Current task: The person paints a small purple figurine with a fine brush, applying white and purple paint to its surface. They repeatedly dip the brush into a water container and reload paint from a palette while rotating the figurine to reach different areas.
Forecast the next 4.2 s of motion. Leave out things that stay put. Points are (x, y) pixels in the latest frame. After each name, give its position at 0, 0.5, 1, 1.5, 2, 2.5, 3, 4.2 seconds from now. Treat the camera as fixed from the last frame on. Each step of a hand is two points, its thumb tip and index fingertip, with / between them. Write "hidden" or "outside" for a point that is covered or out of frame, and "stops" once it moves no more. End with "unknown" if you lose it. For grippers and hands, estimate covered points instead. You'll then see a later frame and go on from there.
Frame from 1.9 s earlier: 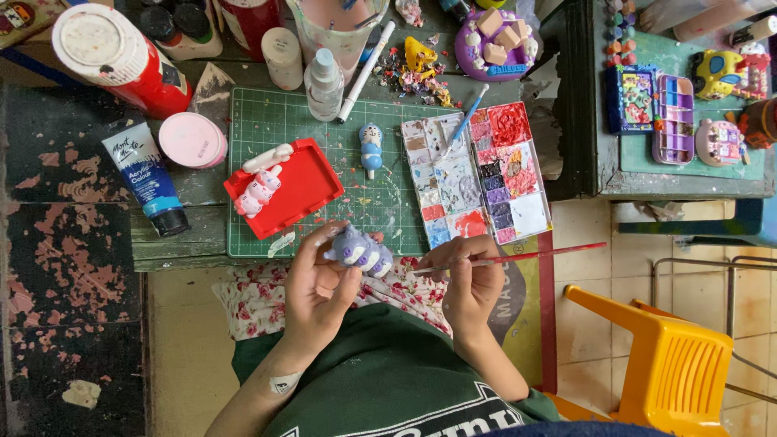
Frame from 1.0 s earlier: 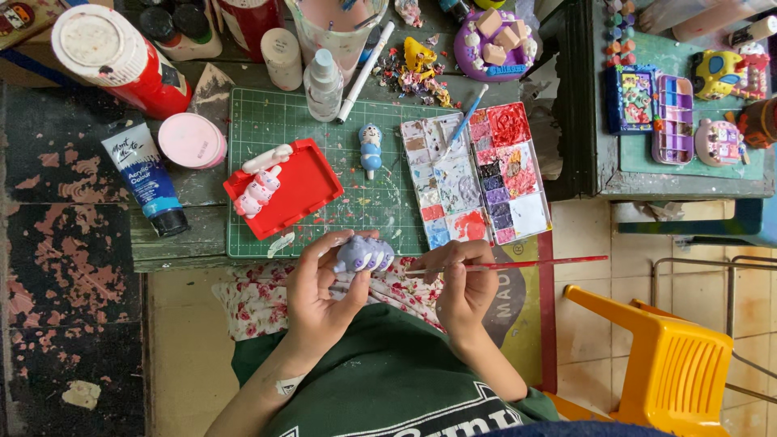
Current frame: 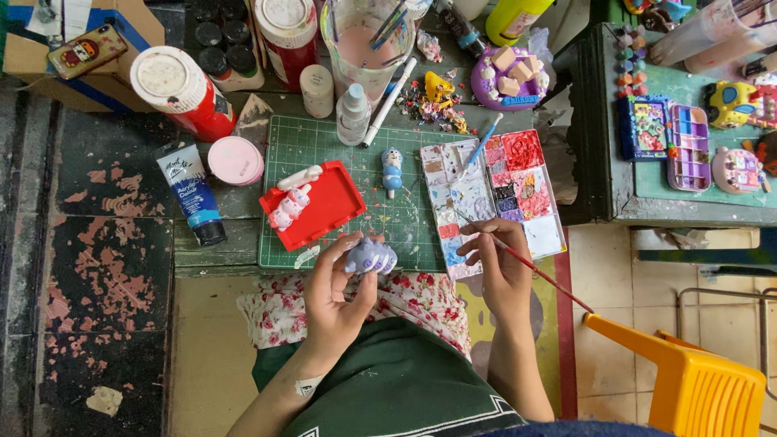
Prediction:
small purple and white figurine: (370, 259) (371, 259) (367, 257) (368, 256) (339, 240) (326, 241) (328, 237) (191, 250)
fine paintbrush with long red handle: (524, 261) (518, 264) (523, 258) (527, 245) (519, 67) outside outside (436, 269)
left hand: (371, 273)/(356, 234) (374, 274)/(360, 238) (368, 271)/(350, 233) (371, 272)/(357, 238) (345, 256)/(323, 222) (331, 256)/(308, 221) (335, 254)/(311, 218) (199, 262)/(150, 240)
right hand: (484, 236)/(483, 226) (487, 240)/(484, 233) (486, 238)/(485, 231) (485, 238)/(487, 237) (475, 53)/(468, 51) (383, 27)/(397, 18) (398, 2)/outside (412, 260)/(409, 261)

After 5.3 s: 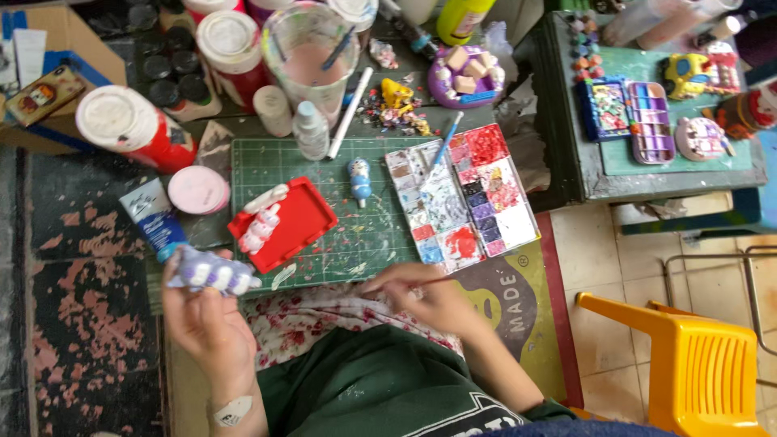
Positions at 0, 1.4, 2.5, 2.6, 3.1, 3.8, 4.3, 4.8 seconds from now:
small purple and white figurine: (215, 273) (308, 279) (339, 285) (349, 291) (360, 300) (355, 309) stops
fine paintbrush with long red handle: (419, 283) (538, 213) (526, 247) (503, 258) (483, 284) (490, 333) (488, 343) (489, 341)
left hand: (214, 287)/(179, 252) (301, 293)/(291, 255) (336, 299)/(325, 259) (346, 306)/(337, 264) (357, 318)/(347, 271) (367, 326)/(338, 287) stops
right hand: (393, 290)/(378, 290) (505, 206)/(509, 209) (494, 235)/(494, 240) (466, 252)/(463, 260) (418, 299)/(427, 293) (406, 315)/(426, 311) stops

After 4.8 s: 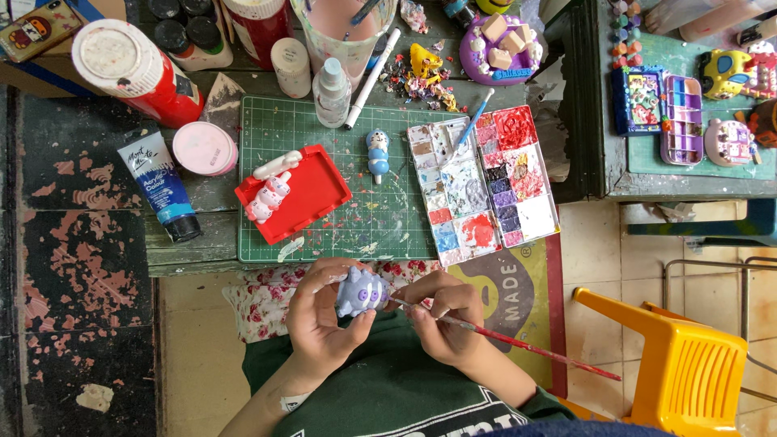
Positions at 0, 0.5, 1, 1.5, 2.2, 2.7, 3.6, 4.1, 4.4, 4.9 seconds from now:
small purple and white figurine: (361, 293) (361, 293) (361, 294) (361, 291) (360, 292) (351, 274) (345, 254) (345, 255) (343, 256) (308, 250)
fine paintbrush with long red handle: (504, 339) (502, 342) (506, 341) (506, 337) (505, 340) (540, 317) (509, 292) (503, 290) (493, 293) outside
left hand: (372, 311)/(348, 270) (371, 310)/(345, 269) (371, 312)/(345, 271) (371, 309)/(345, 270) (370, 309)/(344, 270) (349, 291)/(331, 245) (345, 272)/(324, 230) (347, 272)/(324, 232) (348, 274)/(322, 235) (314, 265)/(284, 232)
right hand: (414, 307)/(434, 303) (410, 306)/(429, 303) (412, 303)/(433, 303) (415, 304)/(435, 301) (413, 303)/(433, 303) (469, 287)/(483, 285) (441, 262)/(451, 256) (433, 263)/(446, 254) (417, 274)/(429, 269) outside

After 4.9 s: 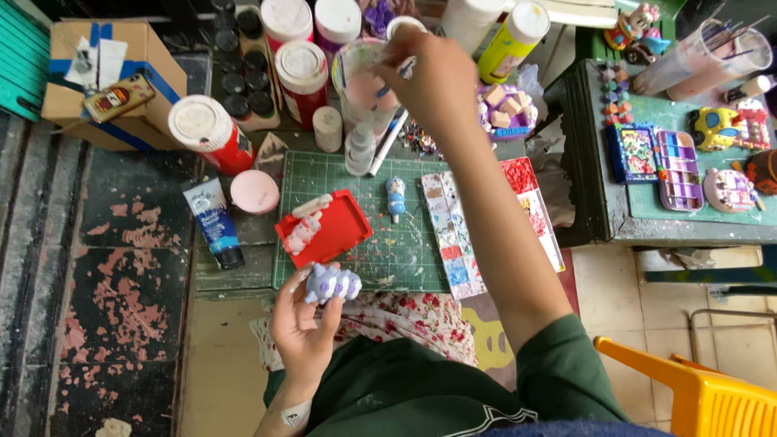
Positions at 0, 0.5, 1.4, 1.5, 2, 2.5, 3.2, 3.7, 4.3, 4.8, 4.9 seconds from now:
small purple and white figurine: (331, 284) (317, 293) (337, 301) (336, 301) (356, 303) (374, 315) (376, 315) (375, 316) (374, 315) (366, 308) (365, 308)
fine paintbrush with long red handle: (395, 67) (544, 78) (567, 255) (568, 254) (574, 302) (491, 334) (492, 343) (496, 342) (500, 347) (504, 336) (505, 336)
left hand: (336, 298)/(311, 267) (320, 309)/(292, 277) (338, 314)/(315, 280) (337, 314)/(314, 280) (357, 317)/(334, 282) (382, 328)/(354, 297) (385, 328)/(356, 298) (385, 329)/(357, 296) (382, 329)/(354, 297) (366, 325)/(345, 285) (366, 324)/(345, 284)
right hand: (378, 74)/(392, 64) (502, 75)/(514, 72) (521, 246)/(530, 250) (520, 244)/(529, 248) (522, 275)/(519, 270) (435, 323)/(442, 317) (428, 323)/(439, 320) (431, 322)/(441, 318) (436, 323)/(446, 319) (455, 319)/(461, 317) (456, 319)/(461, 317)

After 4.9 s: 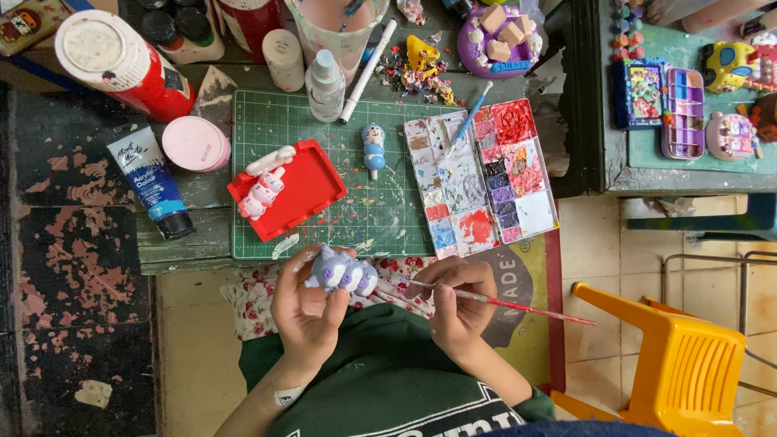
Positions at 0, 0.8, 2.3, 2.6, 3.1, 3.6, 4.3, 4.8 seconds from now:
small purple and white figurine: (342, 273) (345, 269) (358, 297) (365, 305) (372, 312) (373, 312) (371, 312) (375, 319)
fine paintbrush with long red handle: (495, 301) (492, 297) (493, 265) (500, 256) (512, 271) (517, 279) (517, 279) (524, 281)
left hand: (344, 292)/(319, 248) (343, 285)/(328, 237) (361, 305)/(361, 258) (365, 317)/(373, 269) (371, 326)/(378, 272) (375, 328)/(379, 274) (372, 325)/(377, 272) (377, 335)/(382, 282)
right hand: (443, 284)/(449, 281) (436, 283)/(443, 280) (436, 280)/(431, 274) (436, 286)/(431, 280) (436, 293)/(435, 287) (435, 295)/(433, 293) (436, 295)/(436, 290) (449, 300)/(444, 297)

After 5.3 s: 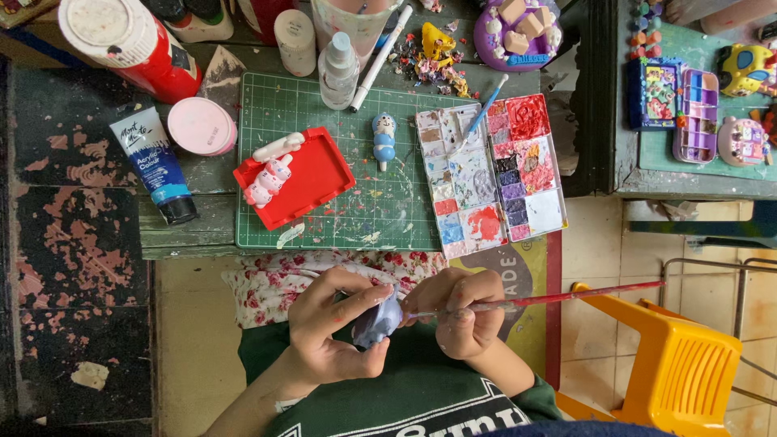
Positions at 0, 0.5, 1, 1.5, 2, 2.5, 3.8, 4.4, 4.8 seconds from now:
fine paintbrush with long red handle: (534, 300) (534, 309) (535, 310) (537, 313) (535, 311) (533, 303) (524, 269) stops
left hand: (381, 335)/(385, 288) (382, 336)/(384, 288) (382, 335)/(385, 290) (383, 335)/(384, 288) (382, 336)/(384, 288) (381, 334)/(381, 287) (375, 318)/(393, 281) stops
right hand: (462, 312)/(459, 299) (452, 316)/(453, 303) (452, 314)/(451, 304) (451, 316)/(449, 310) (452, 315)/(450, 307) (456, 309)/(453, 298) (440, 290)/(433, 287) stops

